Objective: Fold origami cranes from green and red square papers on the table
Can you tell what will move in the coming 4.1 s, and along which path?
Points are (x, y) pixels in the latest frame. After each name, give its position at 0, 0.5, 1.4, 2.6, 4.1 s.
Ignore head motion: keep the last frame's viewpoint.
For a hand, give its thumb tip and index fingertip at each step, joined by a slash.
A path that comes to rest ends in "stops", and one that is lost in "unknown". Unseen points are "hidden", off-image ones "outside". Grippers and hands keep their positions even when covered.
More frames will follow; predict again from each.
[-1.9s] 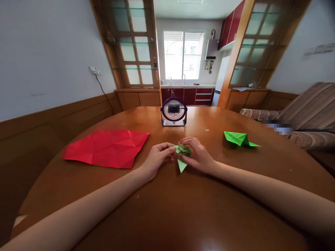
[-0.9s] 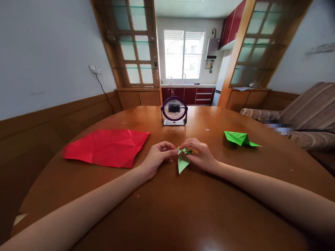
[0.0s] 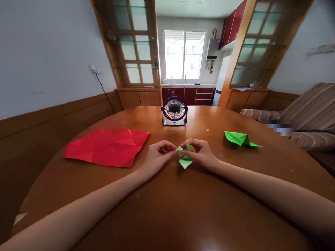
light green origami crane: (185, 156) (185, 156) (186, 156) (184, 154) (180, 146)
left hand: (179, 151)/(176, 151) (179, 150)/(172, 150) (178, 150)/(172, 152) (176, 147)/(173, 148) (179, 150)/(174, 143)
right hand: (181, 153)/(181, 149) (181, 152)/(181, 149) (181, 151)/(186, 146) (189, 140)/(185, 137) (184, 145)/(188, 146)

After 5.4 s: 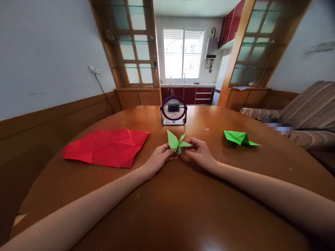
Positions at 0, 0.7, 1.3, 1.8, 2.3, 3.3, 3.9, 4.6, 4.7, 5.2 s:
left hand: (179, 150)/(180, 148) (181, 157)/(183, 154) (175, 152)/(179, 143) (175, 147)/(177, 142) (162, 138)/(172, 138) (171, 145)/(174, 143) (166, 142)/(167, 141) (165, 142)/(167, 138) (166, 143)/(166, 137) (166, 143)/(163, 138)
right hand: (184, 152)/(183, 148) (182, 151)/(181, 151) (182, 155)/(182, 159) (186, 150)/(185, 157) (183, 151)/(182, 157) (181, 149)/(179, 147) (186, 143)/(183, 143) (188, 139)/(184, 141) stops

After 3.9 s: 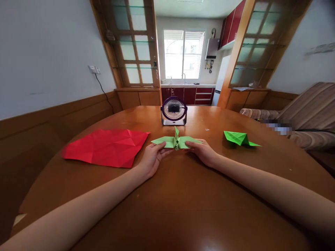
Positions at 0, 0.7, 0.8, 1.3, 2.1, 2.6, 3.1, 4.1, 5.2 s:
light green origami crane: (177, 142) (177, 142) (177, 142) (177, 142) (184, 140) (202, 139) (219, 134) (222, 135) (223, 134)
left hand: (167, 142)/(167, 141) (166, 142)/(168, 138) (166, 143)/(166, 138) (166, 143)/(164, 138) (165, 141)/(164, 139) (184, 140)/(183, 139) (206, 130)/(201, 132) (206, 129)/(204, 131) (184, 119)/(184, 120)
right hand: (186, 143)/(183, 144) (188, 139)/(184, 142) (189, 138)/(184, 141) (189, 140)/(185, 142) (200, 130)/(202, 137) (217, 132)/(224, 137) (230, 127)/(237, 131) (231, 123)/(241, 129) (224, 121)/(238, 126)

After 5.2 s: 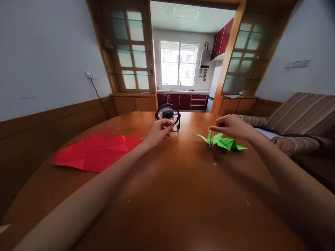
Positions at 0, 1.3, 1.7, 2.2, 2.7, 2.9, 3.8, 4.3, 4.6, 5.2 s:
red square paper: (99, 152) (115, 159) (126, 161) (132, 158) (139, 161) (139, 162) (141, 163) (142, 163) (148, 163) (156, 164)
left hand: (174, 127)/(174, 127) (154, 154)/(151, 158) (157, 146)/(156, 148) (165, 163)/(171, 150) (165, 149)/(171, 144) (166, 152)/(168, 145) (137, 150)/(124, 143) (147, 153)/(142, 145) (174, 162)/(172, 151) (150, 159)/(149, 147)
right hand: (209, 129)/(221, 133) (178, 159)/(180, 161) (178, 159)/(180, 161) (178, 158)/(180, 160) (175, 161)/(171, 155) (173, 166)/(169, 156) (174, 166)/(171, 157) (173, 165)/(171, 158) (178, 158)/(182, 161) unknown

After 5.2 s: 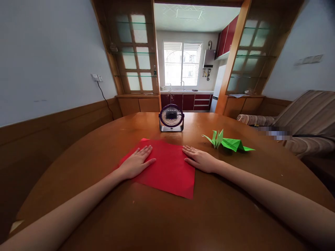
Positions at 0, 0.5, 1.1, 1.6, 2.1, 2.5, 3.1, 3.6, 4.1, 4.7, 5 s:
red square paper: (160, 165) (161, 164) (162, 163) (162, 161) (166, 149) (171, 150) (173, 146) (172, 150) (172, 154) (174, 167) (174, 166)
left hand: (154, 159)/(153, 148) (138, 148)/(136, 139) (160, 179)/(169, 160) (156, 164)/(162, 158) (160, 169)/(167, 159) (158, 157)/(166, 157) (158, 152)/(164, 152) (161, 156)/(159, 150) (156, 151)/(140, 132) (159, 160)/(164, 155) (163, 162)/(165, 157)

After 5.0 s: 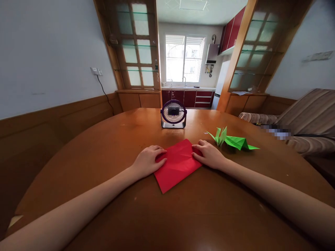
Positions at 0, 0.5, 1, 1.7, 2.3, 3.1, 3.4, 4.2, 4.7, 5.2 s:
red square paper: (176, 163) (176, 163) (176, 162) (174, 168) (173, 168) (174, 169) (180, 166) (181, 159) (180, 157) (180, 157)
left hand: (166, 158)/(168, 153) (178, 153)/(172, 147) (172, 149)/(173, 146) (179, 147)/(177, 150) (181, 146)/(177, 148) (181, 146)/(179, 148) (179, 146)/(177, 148) (161, 145)/(162, 146) (161, 143)/(158, 142) (158, 142)/(155, 138)
right hand: (193, 154)/(191, 149) (193, 154)/(189, 148) (190, 141)/(189, 136) (189, 142)/(188, 141) (189, 143)/(189, 143) (190, 141)/(189, 142) (193, 139)/(191, 139) (196, 136)/(194, 137) stops

